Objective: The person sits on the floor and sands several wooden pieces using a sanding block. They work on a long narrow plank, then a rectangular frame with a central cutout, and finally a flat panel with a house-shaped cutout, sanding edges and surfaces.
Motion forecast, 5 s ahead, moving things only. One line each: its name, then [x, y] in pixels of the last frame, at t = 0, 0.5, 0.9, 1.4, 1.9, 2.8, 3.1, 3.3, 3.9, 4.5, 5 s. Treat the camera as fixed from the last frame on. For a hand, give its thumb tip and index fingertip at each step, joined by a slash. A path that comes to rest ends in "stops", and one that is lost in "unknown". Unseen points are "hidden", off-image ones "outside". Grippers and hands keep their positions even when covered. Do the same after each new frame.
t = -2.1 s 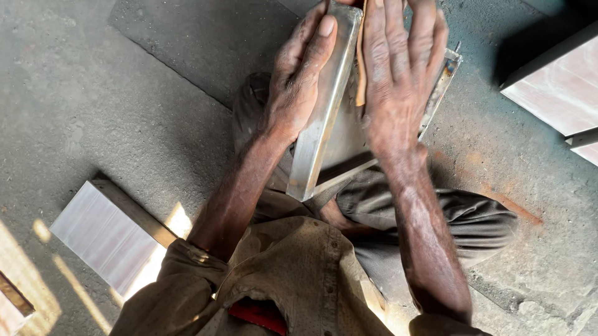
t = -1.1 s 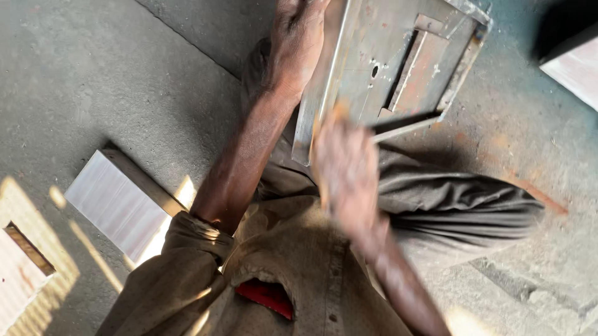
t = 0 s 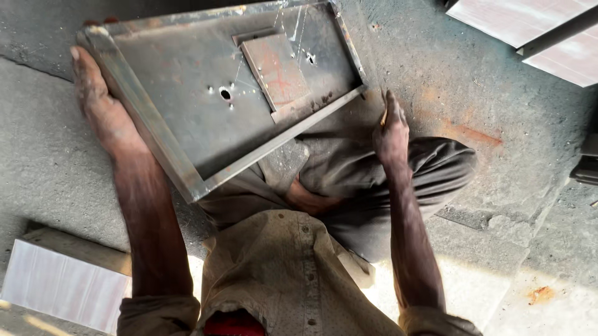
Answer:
rectangular metal door panel with rim: [238, 91] [247, 90] [244, 87] [241, 87] [243, 85] [244, 87] [245, 83] [245, 80] [242, 71] [248, 81] [248, 81]
folded brown sandpaper: [384, 112] [369, 101] [369, 97] [368, 99] [360, 78] [352, 47] [383, 58] [352, 33] [359, 38] [365, 49] [357, 37]
left hand: [76, 71]/[93, 40] [126, 74]/[115, 54] [123, 60]/[114, 37] [112, 55]/[118, 42] [117, 69]/[104, 36] [131, 78]/[114, 47] [140, 76]/[120, 46] [142, 72]/[122, 43] [149, 65]/[127, 33] [151, 72]/[132, 43] [151, 67]/[132, 39]
right hand: [385, 113]/[387, 88] [374, 113]/[373, 81] [376, 103]/[371, 82] [376, 113]/[378, 100] [357, 72]/[356, 51] [359, 61]/[352, 39] [388, 65]/[376, 51] [368, 36]/[356, 3] [351, 30]/[348, 5] [372, 57]/[358, 37] [361, 38]/[358, 17]

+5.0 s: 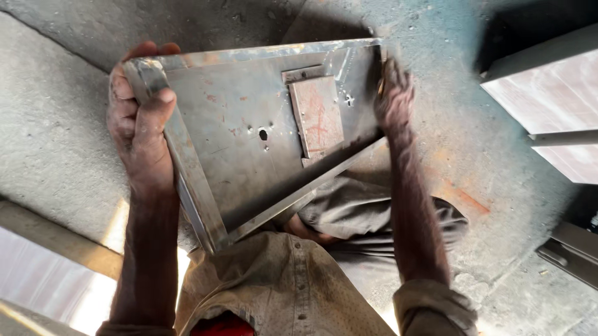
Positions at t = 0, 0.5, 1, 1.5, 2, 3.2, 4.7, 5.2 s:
rectangular metal door panel with rim: [273, 129] [273, 130] [275, 130] [281, 127] [285, 119] [280, 131] [278, 131] [284, 132]
folded brown sandpaper: [383, 77] [392, 104] [358, 50] [309, 57] [265, 59] [260, 59] [358, 42] [235, 72]
left hand: [171, 98]/[154, 57] [173, 97]/[154, 53] [180, 94]/[168, 62] [175, 75]/[179, 43] [170, 68]/[185, 35] [178, 76]/[181, 41] [163, 91]/[162, 63] [174, 89]/[167, 55]
right hand: [387, 79]/[390, 57] [395, 93]/[393, 72] [362, 56]/[363, 21] [307, 72]/[313, 39] [271, 91]/[249, 43] [308, 95]/[270, 54] [350, 60]/[348, 32] [276, 93]/[265, 65]

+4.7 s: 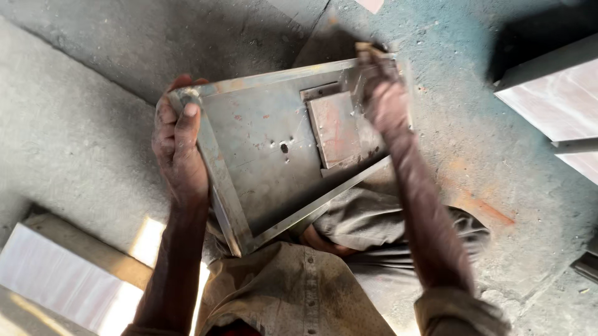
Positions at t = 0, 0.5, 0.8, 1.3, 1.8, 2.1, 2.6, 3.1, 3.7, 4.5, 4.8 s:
rectangular metal door panel with rim: [294, 142] [300, 142] [301, 140] [298, 143] [338, 174] [392, 225] [444, 246] [434, 233] [452, 241] [419, 232] [435, 238]
folded brown sandpaper: [369, 58] [254, 90] [296, 61] [377, 57] [461, 194] [405, 186] hidden hidden [314, 227] [343, 208] [395, 225]
left hand: [192, 108]/[191, 83] [201, 106]/[195, 77] [203, 103]/[198, 72] [197, 109]/[191, 82] [286, 164]/[253, 106] [352, 238]/[372, 197] [362, 293]/[413, 247] [358, 265]/[411, 221] [383, 266]/[440, 224] [386, 243]/[436, 174] [383, 259]/[435, 201]
right hand: [362, 75]/[359, 49] [292, 107]/[281, 82] [304, 103]/[289, 72] [365, 71]/[357, 57] [463, 200]/[451, 188] [411, 205]/[393, 184] [312, 242]/[305, 227] [335, 207]/[341, 184] [310, 220]/[314, 209] [350, 223]/[346, 191] [358, 232]/[355, 220]

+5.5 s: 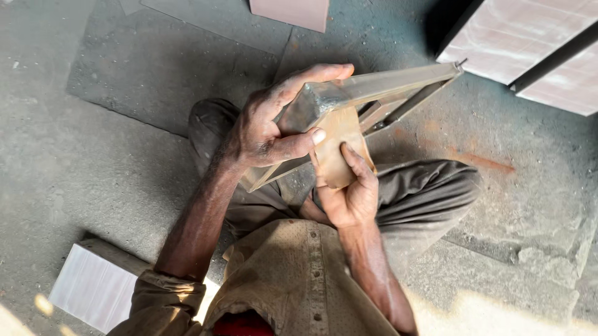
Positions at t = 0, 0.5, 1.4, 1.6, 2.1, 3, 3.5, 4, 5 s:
rectangular metal door panel with rim: [341, 112] [346, 131] [327, 119] [324, 119] [326, 114] [327, 110] [329, 116] [322, 114] [307, 98]
folded brown sandpaper: [340, 145] [390, 127] [394, 95] [397, 89] [372, 123] [385, 137] [406, 91] [391, 105] [374, 98]
left hand: [328, 132]/[336, 73] [292, 158]/[300, 108] [249, 139]/[233, 79] [245, 141]/[231, 84] [248, 132]/[236, 74] [253, 124]/[240, 60] [251, 141]/[241, 81] [242, 135]/[230, 76] [235, 92]/[216, 33]
right hand: [351, 149]/[344, 131] [413, 126]/[402, 111] [387, 91]/[399, 82] [392, 90]/[401, 82] [387, 129]/[379, 119] [394, 142]/[396, 128] [394, 89]/[405, 80] [391, 97]/[394, 96] [368, 96]/[373, 72]

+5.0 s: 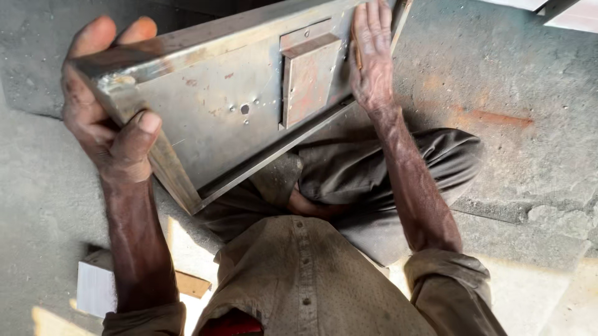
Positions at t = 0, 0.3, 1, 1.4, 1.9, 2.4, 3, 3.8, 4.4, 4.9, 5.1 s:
rectangular metal door panel with rim: [257, 98] [255, 94] [259, 99] [264, 111] [259, 104] [256, 93] [247, 91] [263, 114] [258, 108] [255, 100] [255, 98]
folded brown sandpaper: [358, 51] [343, 31] [373, 63] [379, 53] [350, 76] [346, 36] [343, 82] [352, 76] [356, 49] [337, 42] [339, 46]
left hand: [157, 117]/[102, 42] [154, 105]/[95, 26] [166, 129]/[107, 47] [173, 144]/[119, 71] [154, 139]/[98, 69] [147, 115]/[93, 46] [136, 89]/[88, 19] [167, 137]/[110, 69] [162, 115]/[105, 47] [159, 108]/[110, 43] [155, 111]/[112, 49]
right hand: [351, 48]/[352, 17] [347, 47]/[346, 19] [363, 53]/[381, 35] [369, 50]/[377, 55] [361, 63]/[362, 68] [348, 52]/[350, 12] [360, 104]/[348, 87] [353, 87]/[345, 77] [348, 76]/[350, 43] [348, 54]/[340, 22] [352, 39]/[349, 9]

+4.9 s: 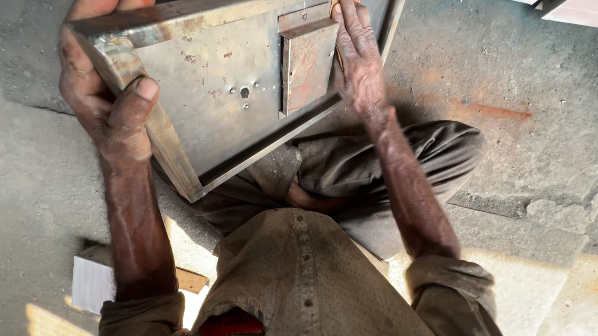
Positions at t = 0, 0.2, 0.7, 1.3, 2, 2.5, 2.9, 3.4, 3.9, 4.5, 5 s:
rectangular metal door panel with rim: [255, 82] [256, 81] [248, 77] [257, 79] [258, 76] [261, 85] [271, 95] [262, 81] [268, 81] [280, 101] [291, 115]
folded brown sandpaper: [337, 33] [340, 38] [341, 66] [342, 86] [323, 96] [383, 86] [351, 136] [362, 83] [362, 14] [394, 48] [374, 45]
left hand: [156, 86]/[107, 15] [152, 89]/[108, 24] [141, 81]/[90, 13] [148, 76]/[134, 71] [159, 63]/[147, 80] [189, 75]/[173, 64] [232, 94]/[180, 14] [172, 59]/outside [174, 76]/outside [191, 134]/[152, 63] [223, 139]/[190, 68]
right hand: [349, 46]/[341, 12] [352, 31]/outside [355, 92]/[346, 70] [355, 112]/[345, 91] [342, 118]/[326, 98] [392, 96]/[384, 86] [352, 146]/[345, 124] [359, 93]/[359, 62] [349, 21]/outside [423, 48]/[410, 30] [388, 39]/[375, 26]

